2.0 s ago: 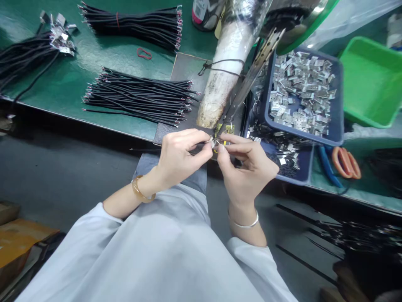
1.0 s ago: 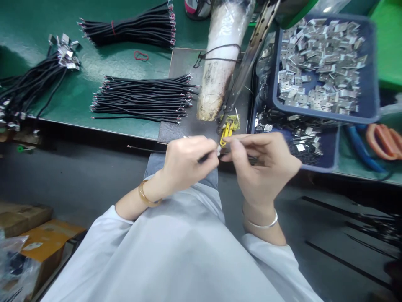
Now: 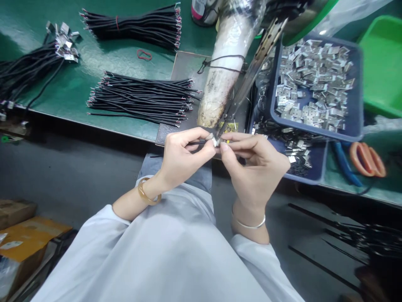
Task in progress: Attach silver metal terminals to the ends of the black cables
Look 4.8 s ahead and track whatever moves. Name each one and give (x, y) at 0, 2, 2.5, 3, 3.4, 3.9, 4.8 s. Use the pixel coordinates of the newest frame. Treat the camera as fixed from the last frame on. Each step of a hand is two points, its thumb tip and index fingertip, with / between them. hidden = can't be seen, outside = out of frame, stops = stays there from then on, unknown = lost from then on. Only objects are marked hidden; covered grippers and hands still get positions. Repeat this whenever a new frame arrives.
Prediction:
black cable: (195, 143) (207, 179) (223, 173) (175, 158) (179, 154) (185, 156) (197, 157)
left hand: (212, 142)/(214, 148) (194, 206)/(192, 214) (213, 175)/(235, 161) (191, 156)/(191, 156) (207, 154)/(196, 154) (214, 156)/(203, 154) (217, 157)/(218, 160)
right hand: (220, 145)/(222, 151) (210, 168)/(216, 181) (220, 179)/(220, 189) (321, 90)/(327, 91) (301, 95)/(299, 97) unknown

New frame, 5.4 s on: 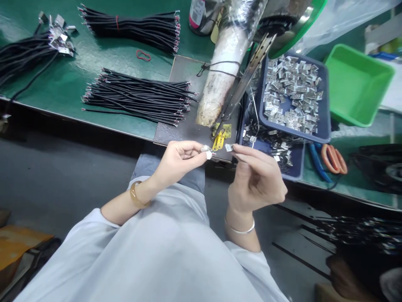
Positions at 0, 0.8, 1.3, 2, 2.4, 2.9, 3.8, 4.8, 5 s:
black cable: (190, 154) (190, 147) (193, 141) (194, 142) (193, 144) (192, 147) (194, 140) (191, 151) (193, 147)
wide silver terminal: (229, 148) (213, 145) (218, 138) (218, 138) (217, 139) (216, 145) (218, 137) (217, 147) (216, 144)
left hand: (218, 156)/(209, 158) (217, 149)/(210, 154) (214, 139)/(213, 148) (211, 139)/(211, 147) (210, 142)/(211, 148) (211, 146)/(208, 152) (213, 141)/(215, 146) (204, 149)/(210, 153) (204, 144)/(210, 147)
right hand: (233, 159)/(231, 154) (214, 155)/(216, 159) (216, 145)/(217, 148) (216, 145)/(216, 149) (215, 146)/(215, 152) (234, 156)/(235, 149) (218, 144)/(218, 147) (216, 151)/(218, 153) (214, 147)/(215, 150)

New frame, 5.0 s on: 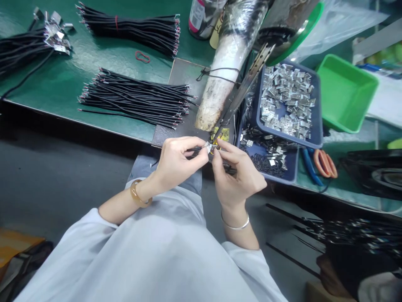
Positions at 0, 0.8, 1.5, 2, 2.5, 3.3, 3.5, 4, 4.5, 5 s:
black cable: (192, 150) (195, 152) (191, 145) (125, 127) hidden hidden hidden hidden hidden hidden
black cable: (116, 114) (116, 114) (116, 114) (116, 114) (116, 114) (75, 129) (174, 150) (190, 160) (190, 163) (187, 161)
wide silver terminal: (215, 148) (215, 145) (215, 145) (151, 121) hidden hidden hidden hidden hidden hidden
small silver terminal: hidden hidden hidden hidden (244, 140) (272, 145) (272, 153) (216, 151) (216, 155) (220, 155)
left hand: (203, 148)/(208, 151) (204, 145)/(205, 156) (203, 147)/(207, 152) (141, 120)/(145, 123) unknown
right hand: (213, 151)/(214, 154) (212, 150)/(214, 157) (213, 153)/(213, 157) (273, 149)/(279, 154) (247, 149)/(251, 154) (265, 148)/(268, 156) (262, 153)/(266, 161) (214, 158)/(214, 160) (228, 161)/(226, 164) (225, 159)/(227, 162)

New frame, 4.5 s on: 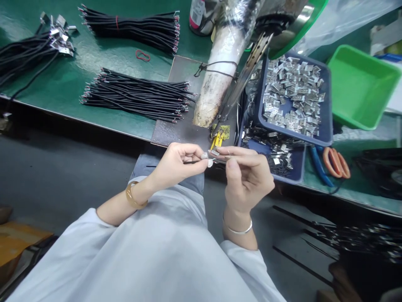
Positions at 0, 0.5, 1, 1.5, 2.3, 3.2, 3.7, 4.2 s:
black cable: (188, 161) (186, 159) (185, 158) (185, 153) (189, 144) stops
small silver terminal: (214, 153) (218, 152) (222, 153) (220, 149) (215, 139) stops
left hand: (225, 169)/(203, 166) (208, 162)/(200, 163) (209, 160)/(206, 157) (205, 156)/(200, 158) (207, 143)/(203, 150) (206, 143)/(207, 151) (204, 142)/(209, 150) (205, 140)/(210, 147)
right hand: (226, 158)/(224, 161) (224, 156)/(225, 159) (224, 155)/(225, 159) (221, 157)/(223, 157) (211, 149)/(210, 157) (210, 150)/(210, 156) (214, 146)/(215, 152) (216, 146)/(217, 152)

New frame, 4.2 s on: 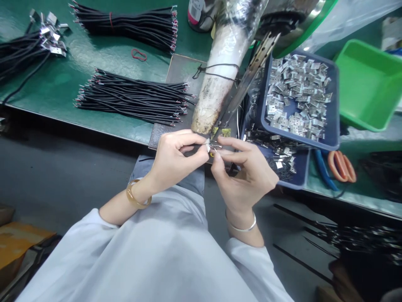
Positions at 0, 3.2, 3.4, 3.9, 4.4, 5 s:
black cable: (190, 149) (188, 163) (190, 163) (191, 165) (189, 170) (185, 168)
small silver terminal: (215, 146) (216, 159) (217, 159) (222, 152) (223, 155) (220, 163)
tiny black plastic piece: hidden hidden (258, 156) (252, 171) (221, 164) (217, 167)
left hand: (204, 146)/(210, 153) (208, 167)/(205, 169) (212, 165)/(204, 170) (208, 162)/(200, 166) (207, 166)/(206, 171) (208, 169)/(210, 174)
right hand: (215, 152)/(217, 159) (258, 156)/(257, 158) (259, 155)/(257, 155) (248, 166)/(254, 168) (225, 158)/(215, 166) (221, 163)/(218, 163)

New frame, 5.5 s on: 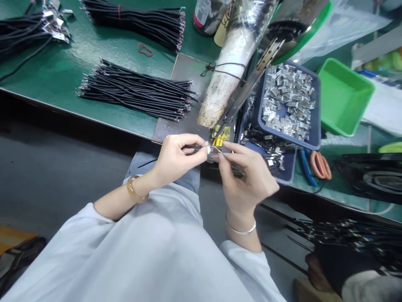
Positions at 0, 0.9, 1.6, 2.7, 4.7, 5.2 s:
black cable: (190, 148) (194, 146) (192, 146) (173, 162) (180, 154) (187, 150)
small silver terminal: (215, 148) (216, 145) (216, 149) (143, 133) hidden hidden
left hand: (207, 149)/(209, 154) (206, 146)/(211, 151) (209, 148)/(207, 154) (197, 192)/(193, 202) (204, 159)/(197, 157) (217, 154)/(208, 154)
right hand: (220, 155)/(218, 156) (218, 150)/(219, 149) (224, 155)/(226, 154) (224, 160)/(228, 168) unknown

